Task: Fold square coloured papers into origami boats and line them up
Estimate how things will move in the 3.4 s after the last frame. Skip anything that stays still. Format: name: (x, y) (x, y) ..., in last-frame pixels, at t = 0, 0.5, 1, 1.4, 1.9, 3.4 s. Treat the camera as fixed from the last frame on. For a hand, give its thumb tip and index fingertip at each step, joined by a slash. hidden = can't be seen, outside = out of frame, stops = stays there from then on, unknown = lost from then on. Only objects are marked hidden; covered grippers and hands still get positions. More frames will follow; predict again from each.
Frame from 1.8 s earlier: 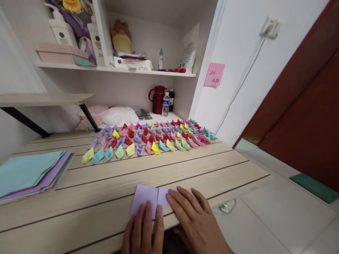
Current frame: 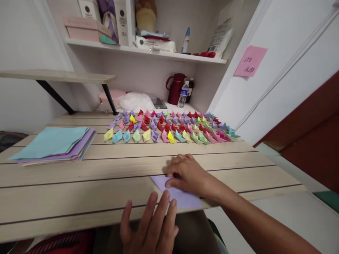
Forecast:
lilac origami paper: (176, 194) (174, 193) (172, 190) (169, 189) (172, 192) (169, 190)
left hand: (173, 217)/(175, 205) (168, 214)/(172, 198) (165, 214)/(171, 199) (174, 221)/(174, 204) (174, 223)/(175, 203) (178, 225)/(180, 199)
right hand: (165, 185)/(172, 182) (190, 223)/(178, 187) (184, 189)/(180, 184) (177, 186)/(177, 180) (187, 192)/(185, 195) (176, 183)/(184, 183)

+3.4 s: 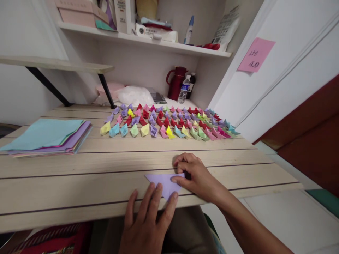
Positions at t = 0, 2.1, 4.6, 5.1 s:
lilac origami paper: (166, 185) (167, 183) (187, 214) (185, 217)
left hand: (174, 220)/(177, 194) (153, 213)/(172, 196) unknown
right hand: (173, 179)/(181, 179) (183, 204)/(177, 182) (201, 200)/(182, 181) (191, 203)/(180, 194)

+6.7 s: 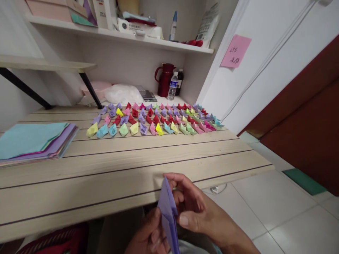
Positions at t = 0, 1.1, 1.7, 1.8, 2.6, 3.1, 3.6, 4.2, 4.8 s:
lilac origami paper: (168, 213) (166, 215) (179, 218) (182, 208) (162, 184) (163, 187) (161, 188) (163, 187) (164, 186)
left hand: (163, 210)/(168, 209) (157, 210)/(162, 211) (156, 211)/(163, 240) unknown
right hand: (181, 225)/(166, 179) (168, 226)/(163, 174) (165, 220)/(179, 210) (169, 205)/(181, 200) (175, 181)/(163, 173) (177, 195)/(167, 173) (161, 197)/(155, 170) (184, 201)/(175, 180) (170, 194)/(165, 179)

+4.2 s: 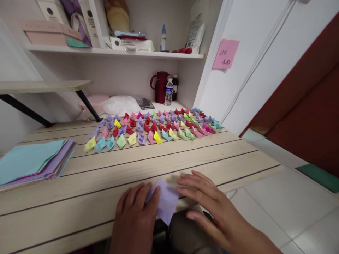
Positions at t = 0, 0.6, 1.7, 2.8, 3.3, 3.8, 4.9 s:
lilac origami paper: (165, 201) (165, 200) (164, 202) (164, 200) (165, 201) (165, 199) (170, 223)
left hand: (142, 206)/(159, 190) (153, 201)/(160, 189) (151, 200)/(152, 198) (149, 196)/(147, 193) (166, 214)/(171, 196) (150, 225)/(170, 200) (150, 233)/(160, 228)
right hand: (187, 217)/(176, 193) (172, 209)/(165, 193) (167, 188)/(167, 188) (168, 188)/(167, 181) (170, 188)/(161, 183) (184, 208)/(174, 187) (178, 217)/(177, 217)

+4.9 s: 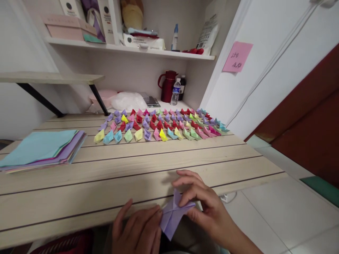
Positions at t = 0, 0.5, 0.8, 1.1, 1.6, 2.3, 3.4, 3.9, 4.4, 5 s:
lilac origami paper: (174, 213) (167, 198) (164, 200) (162, 197) (166, 196) (163, 187) (162, 186) stops
left hand: (154, 220)/(163, 216) (145, 210)/(156, 199) (151, 213)/(163, 201) (152, 213)/(162, 196) (154, 209)/(161, 194) (153, 195)/(153, 195) (164, 211)/(163, 191) (154, 206)/(165, 190) (149, 211)/(164, 190) (148, 214)/(162, 191)
right hand: (182, 207)/(180, 208) (160, 187)/(162, 188) (159, 178)/(149, 160) (178, 219)/(167, 195) (173, 208)/(170, 201) (170, 190)/(170, 193) (168, 185)/(169, 187) (168, 186)/(170, 188) (192, 196)/(182, 177) (170, 211)/(162, 192)

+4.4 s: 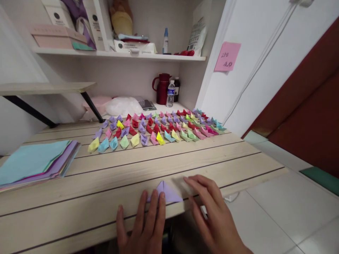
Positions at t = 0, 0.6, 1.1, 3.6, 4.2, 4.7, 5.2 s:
lilac origami paper: (164, 193) (164, 192) (162, 194) outside outside outside (160, 197)
left hand: (149, 222)/(165, 197) (149, 226)/(163, 199) (140, 230)/(153, 201) unknown
right hand: (194, 202)/(182, 183) (172, 221)/(162, 200) (169, 215)/(156, 198) outside/(160, 236) outside/(160, 248) outside (171, 193)/(167, 197)

